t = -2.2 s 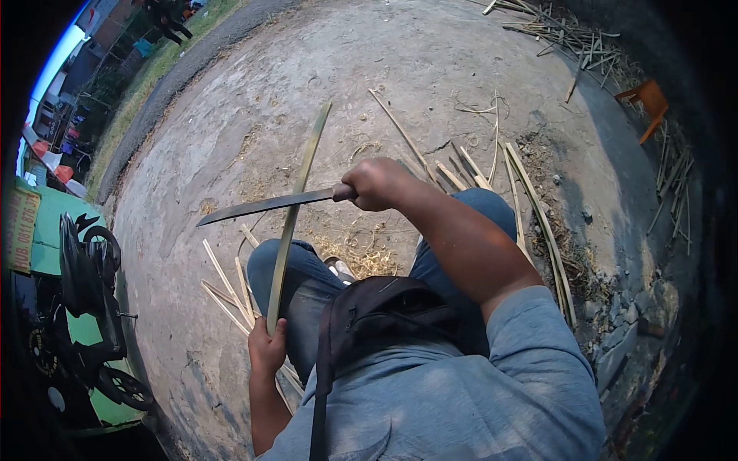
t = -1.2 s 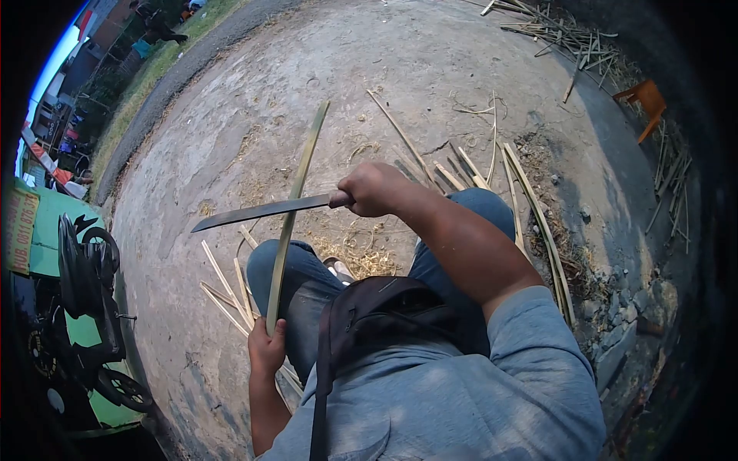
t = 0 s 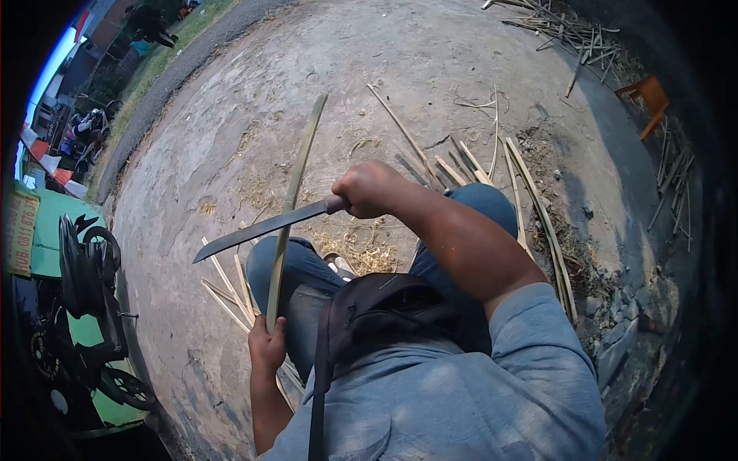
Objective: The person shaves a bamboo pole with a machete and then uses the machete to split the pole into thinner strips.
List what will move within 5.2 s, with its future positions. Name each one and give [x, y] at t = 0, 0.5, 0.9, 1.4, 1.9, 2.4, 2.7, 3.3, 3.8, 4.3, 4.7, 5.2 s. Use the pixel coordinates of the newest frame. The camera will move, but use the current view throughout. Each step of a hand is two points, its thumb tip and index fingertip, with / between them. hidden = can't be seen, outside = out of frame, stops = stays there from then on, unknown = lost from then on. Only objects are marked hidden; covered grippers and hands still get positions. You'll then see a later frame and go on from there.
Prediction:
machete: [274, 222] [275, 222] [275, 222] [275, 208] [276, 203] [274, 211] [274, 223] [271, 201] [268, 216] [269, 230] [267, 230] [296, 84]
green bamboo strip: [288, 209] [289, 207] [288, 207] [289, 208] [291, 209] [291, 212] [289, 210] [291, 210] [290, 215] [289, 215] [290, 213] [283, 143]
left hand: [283, 317]/[275, 322] [284, 316]/[274, 322] [284, 316]/[274, 322] [284, 316]/[274, 324] [285, 317]/[273, 325] [284, 316]/[273, 326] [285, 316]/[274, 324] [284, 318]/[272, 324] [284, 318]/[273, 327] [285, 318]/[273, 327] [285, 318]/[273, 328] [259, 241]/[246, 252]
right hand: [352, 203]/[347, 202] [351, 204]/[350, 202] [350, 205]/[349, 203] [350, 195]/[350, 194] [354, 197]/[348, 195] [355, 202]/[351, 198] [350, 203]/[349, 201] [352, 194]/[349, 192] [352, 202]/[348, 199] [353, 207]/[348, 204] [349, 209]/[348, 207] [365, 131]/[371, 127]

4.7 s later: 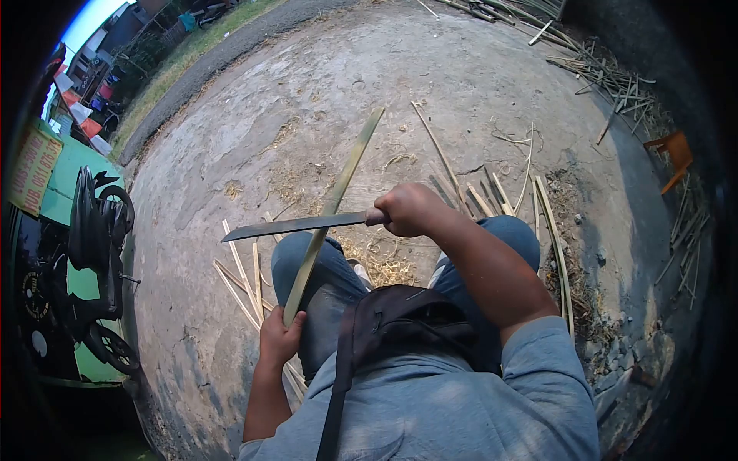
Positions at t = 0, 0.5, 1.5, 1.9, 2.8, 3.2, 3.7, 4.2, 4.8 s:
machete: [306, 224] [362, 90] [367, 80] [382, 78] [425, 65] [393, 73] [312, 133] [299, 206] [306, 231]
green bamboo strip: [329, 212] [340, 143] [379, 86] [384, 96] [349, 115] [335, 119] [368, 129] [339, 183] [335, 207]
left hand: [305, 313]/[290, 320] [300, 232]/[282, 241] [360, 126]/[331, 137] [382, 122]/[346, 129] [388, 122]/[358, 112] [385, 118]/[363, 109] [350, 175]/[324, 181] [309, 267]/[294, 277] [301, 297]/[291, 301]
right hand: [389, 219]/[389, 217] [420, 149]/[425, 145] [419, 139]/[425, 138] [428, 136]/[436, 132] [447, 124]/[455, 124] [435, 133]/[441, 129] [405, 169]/[413, 168] [386, 201]/[388, 198] [390, 216]/[389, 212]

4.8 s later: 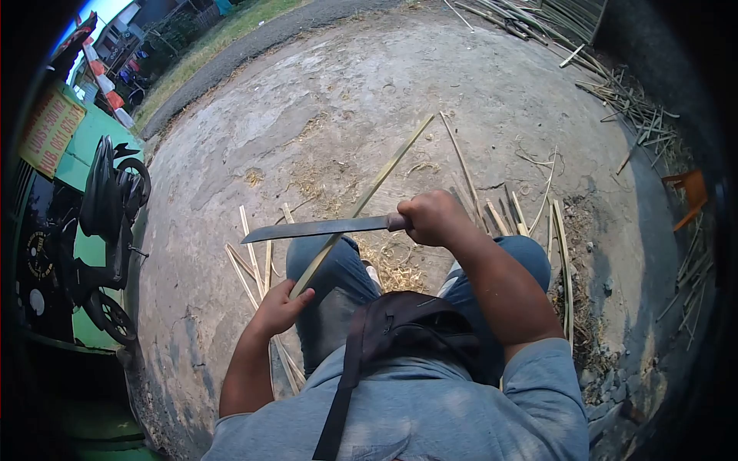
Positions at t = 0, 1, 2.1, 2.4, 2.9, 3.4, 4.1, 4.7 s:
machete: [327, 227] [346, 179] [366, 151] [328, 206] [319, 236] [328, 205] [318, 233] [320, 222]
right hand: [411, 223]/[410, 219] [419, 210]/[420, 205] [423, 199]/[421, 194] [411, 214]/[409, 210] [402, 229]/[398, 225] [405, 222]/[405, 219] [400, 231]/[398, 226] [404, 223]/[401, 220]

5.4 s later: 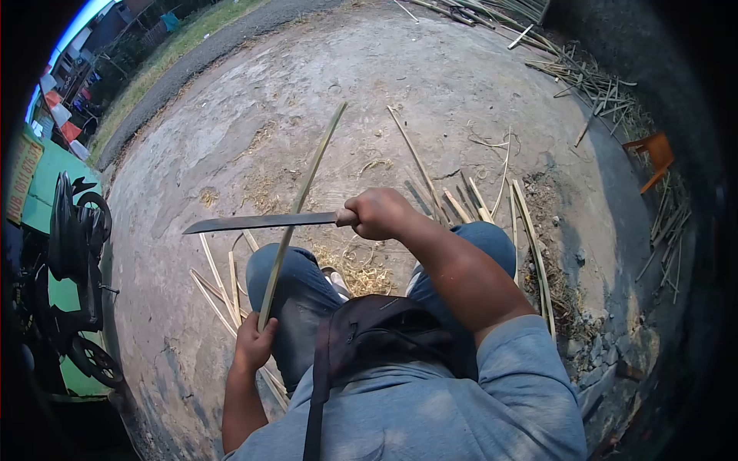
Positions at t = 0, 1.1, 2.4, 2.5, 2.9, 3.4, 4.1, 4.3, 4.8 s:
machete: [273, 220] [269, 244] [291, 167] [320, 138] [274, 228] [269, 236] [263, 238] [295, 165] [267, 230]
right hand: [361, 221]/[355, 219] [351, 235]/[351, 230] [365, 197]/[364, 195] [373, 188]/[371, 186] [357, 219]/[357, 215] [352, 232]/[350, 228] [347, 231]/[346, 227] [366, 196]/[364, 192] [349, 225]/[352, 220]

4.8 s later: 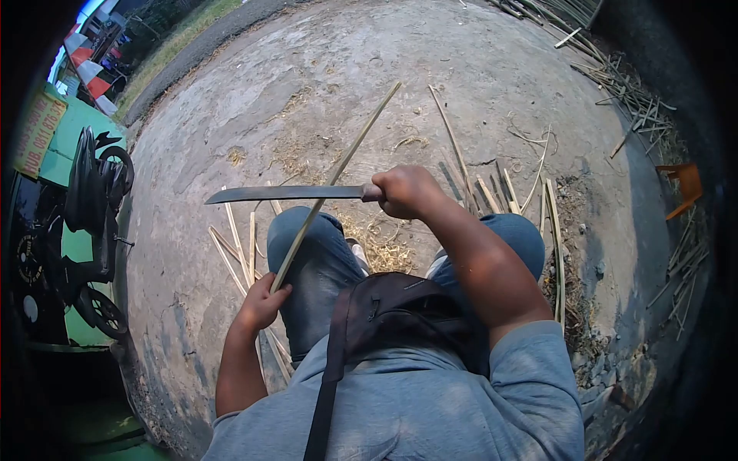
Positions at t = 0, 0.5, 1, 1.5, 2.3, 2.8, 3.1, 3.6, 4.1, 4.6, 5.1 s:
machete: [295, 192] [303, 180] [339, 128] [341, 123] [306, 165] [337, 134] [296, 202] [304, 185] [338, 143] [352, 115] [342, 123]
right hand: [382, 197]/[386, 192] [387, 200]/[388, 196] [401, 178]/[404, 170] [400, 173]/[402, 168] [388, 198]/[384, 191] [407, 178]/[405, 174] [388, 202]/[383, 197] [393, 202]/[389, 197] [409, 187]/[407, 182] [411, 174]/[404, 169] [416, 167]/[413, 161]

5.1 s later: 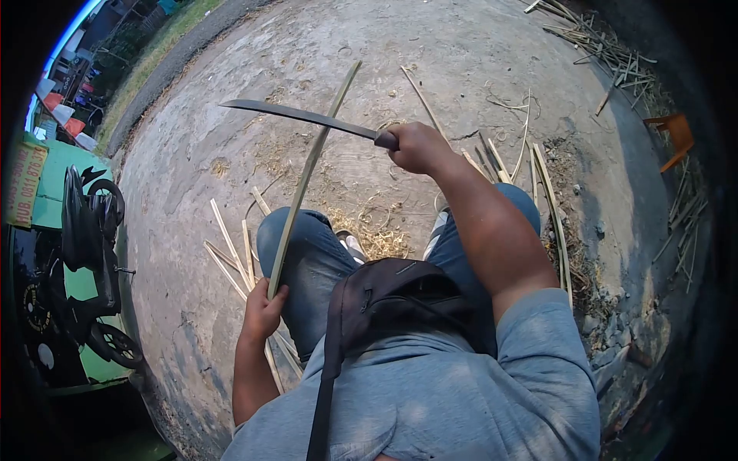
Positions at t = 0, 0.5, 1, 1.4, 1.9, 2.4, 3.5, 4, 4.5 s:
machete: [311, 118] [278, 215] [355, 32] [341, 26] [323, 53] [303, 93] [268, 195] [262, 203] [261, 224]
green bamboo strip: [306, 175] [303, 175] [288, 172] [250, 176] [224, 205] [257, 206] [279, 207] stops
left hand: [286, 286]/[282, 288] [283, 291]/[281, 292] [273, 308]/[272, 306] [251, 317]/[236, 319] [238, 329]/[219, 330] [267, 332]/[261, 328] [271, 318]/[269, 326] [276, 316]/[269, 325] [277, 315]/[269, 325]
right hand: [392, 150]/[389, 144] [365, 189]/[360, 186] [397, 110]/[405, 107] [392, 102]/[399, 103] [401, 115]/[405, 113] [392, 140]/[396, 135] [362, 188]/[360, 182] [361, 196]/[356, 192] [350, 202]/[350, 197]

